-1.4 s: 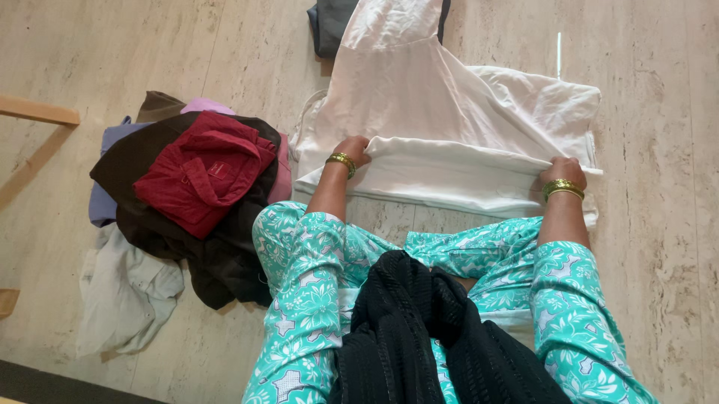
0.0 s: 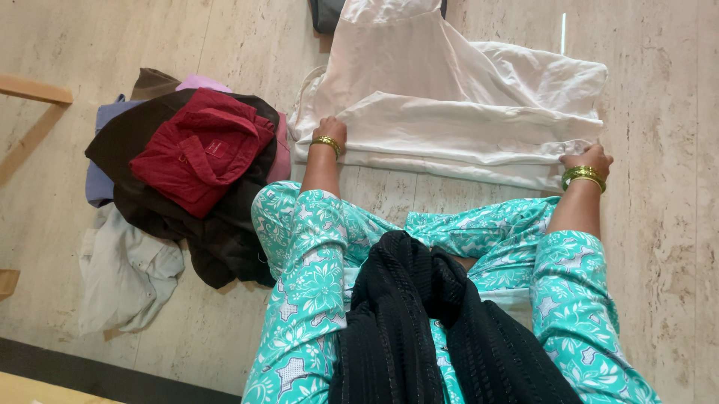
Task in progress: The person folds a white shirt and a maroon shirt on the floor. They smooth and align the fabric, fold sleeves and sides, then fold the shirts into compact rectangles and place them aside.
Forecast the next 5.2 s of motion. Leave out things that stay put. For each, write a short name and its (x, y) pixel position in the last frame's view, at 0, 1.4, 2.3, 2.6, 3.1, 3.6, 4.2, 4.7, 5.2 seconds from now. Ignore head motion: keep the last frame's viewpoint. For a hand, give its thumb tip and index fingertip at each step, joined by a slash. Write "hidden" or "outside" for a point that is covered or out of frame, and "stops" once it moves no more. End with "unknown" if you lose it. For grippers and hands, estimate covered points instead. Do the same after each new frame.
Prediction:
left hand: (340, 146)/(343, 138) (340, 126)/(344, 127) (346, 141)/(347, 140) (346, 142)/(347, 140) (348, 142)/(351, 142) (367, 150)/(366, 146) (400, 155)/(400, 155) (394, 156)/(395, 156) (390, 155)/(393, 154)
right hand: (560, 157)/(588, 149) (603, 128)/(597, 133) (588, 142)/(605, 142) (586, 142)/(603, 140) (581, 136)/(595, 134) (527, 149)/(530, 148) (476, 170)/(481, 160) (454, 174)/(464, 167) (462, 167)/(467, 167)

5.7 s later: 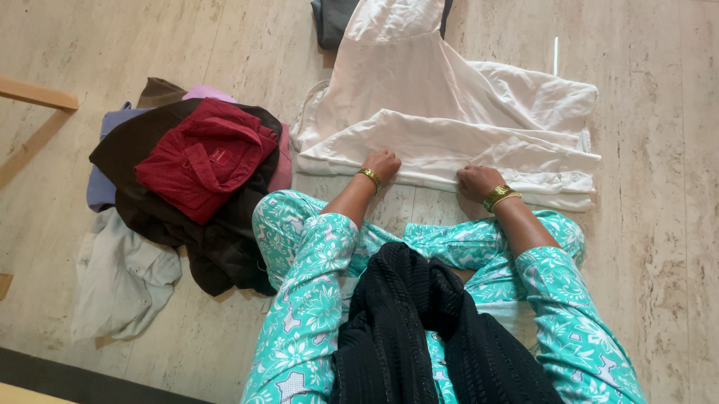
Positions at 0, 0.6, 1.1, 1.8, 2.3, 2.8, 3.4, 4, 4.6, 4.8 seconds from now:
left hand: (389, 168)/(392, 166) (390, 169)/(394, 167) (391, 169)/(392, 168) (398, 168)/(397, 168) (367, 158)/(367, 160) (324, 163)/(321, 160) (337, 180)/(339, 176) (346, 170)/(341, 173) stops
right hand: (460, 181)/(465, 182) (457, 182)/(464, 183) (461, 185)/(467, 186) (454, 183)/(461, 178) (496, 188)/(497, 182) (576, 177)/(579, 188) (526, 196)/(533, 218) (557, 187)/(558, 199) (565, 185)/(588, 191) (573, 180)/(590, 188)

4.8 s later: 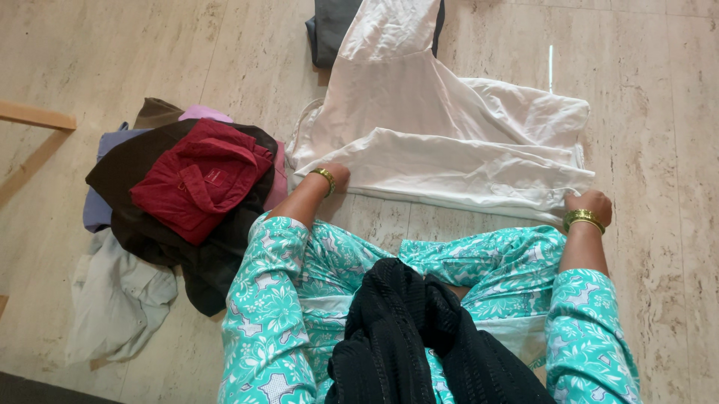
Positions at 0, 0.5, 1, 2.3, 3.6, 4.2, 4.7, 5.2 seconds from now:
left hand: (343, 185)/(339, 183) (342, 187)/(338, 182) (342, 189)/(337, 184) (362, 179)/(365, 179) (374, 193)/(385, 186) (394, 195)/(401, 187) (386, 186)/(399, 176) (379, 185)/(386, 177)
right hand: (566, 191)/(582, 199) (558, 180)/(565, 183) (585, 186)/(589, 176) (526, 184)/(526, 173) (461, 196)/(467, 188) (408, 207)/(409, 197) (414, 202)/(417, 195) (444, 193)/(442, 188)

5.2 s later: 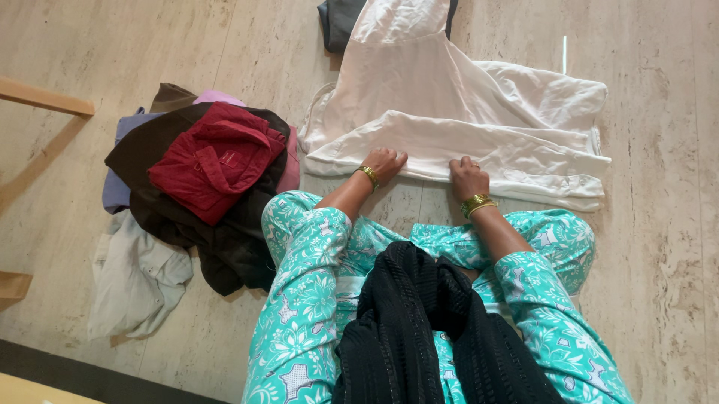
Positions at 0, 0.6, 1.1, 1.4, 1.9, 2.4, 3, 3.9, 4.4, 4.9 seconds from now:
white long-sleeved shirt: (446, 114) (450, 120) (463, 127) (461, 128) (457, 141) (450, 142) (449, 140) (450, 133) (449, 130) (434, 131)
left hand: (391, 167)/(398, 158) (384, 170)/(386, 167) (383, 183)/(389, 176) (385, 184)/(389, 180) (386, 202)/(387, 195) (405, 183)/(406, 176) (402, 206)/(428, 158) (336, 185)/(362, 139) (352, 116)/(352, 109) (356, 81)/(350, 69)
right hand: (457, 173)/(456, 168) (560, 195)/(561, 187) (568, 203)/(570, 200) (565, 209)/(574, 207) (570, 233)/(583, 232) (516, 176)/(514, 176) (468, 188)/(465, 164) (516, 174)/(521, 144) (593, 135)/(606, 130) (589, 118)/(597, 111)

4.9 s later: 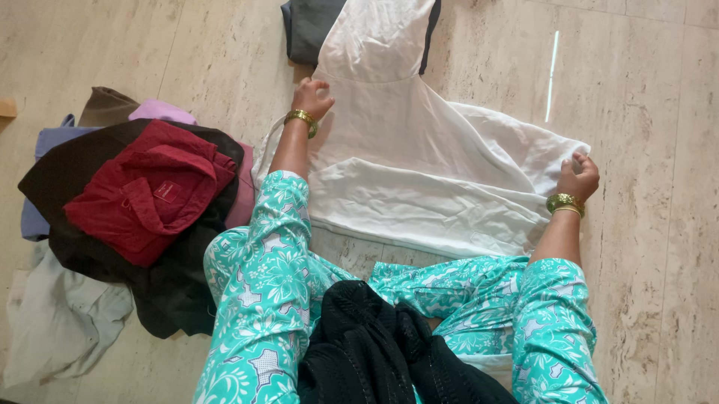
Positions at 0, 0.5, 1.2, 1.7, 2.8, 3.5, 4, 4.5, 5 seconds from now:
white long-sleeved shirt: (410, 159) (418, 152) (417, 150) (437, 144) (423, 192) (420, 193) (414, 193) (417, 192) (425, 189)
left hand: (331, 101)/(325, 88) (317, 68)/(331, 60) (325, 70)/(313, 45) (320, 64)/(316, 57) (299, 164)/(296, 158) (293, 182)/(292, 179) (305, 169)/(310, 169) (306, 167)/(313, 156) (400, 229)/(422, 193)
right hand: (566, 157)/(575, 150) (568, 146)/(577, 148) (565, 144)/(571, 139) (637, 110)/(633, 115) (604, 237)/(611, 234) (546, 204)/(558, 196) (413, 212)/(416, 204) (409, 209)/(416, 203) (421, 197)/(436, 174)

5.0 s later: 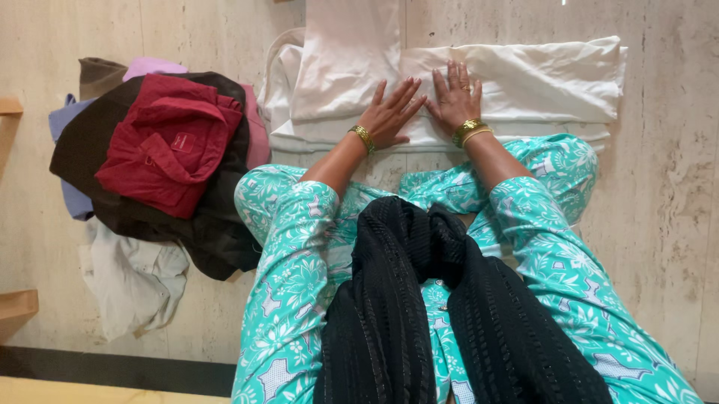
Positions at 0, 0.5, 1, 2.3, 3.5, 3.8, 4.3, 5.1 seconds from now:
left hand: (406, 142)/(423, 95) (426, 140)/(423, 93) (424, 136)/(424, 96) (421, 131)/(416, 94) (421, 120)/(415, 83) (421, 117)/(415, 81) (423, 115)/(417, 79) (412, 103)/(419, 93)
right hand: (424, 101)/(436, 68) (518, 50)/(530, 43) (626, 46)/(631, 56) (411, 110)/(412, 87) (597, 63)/(626, 65) (592, 70)/(615, 61) (551, 33)/(568, 9) (428, 108)/(423, 99)

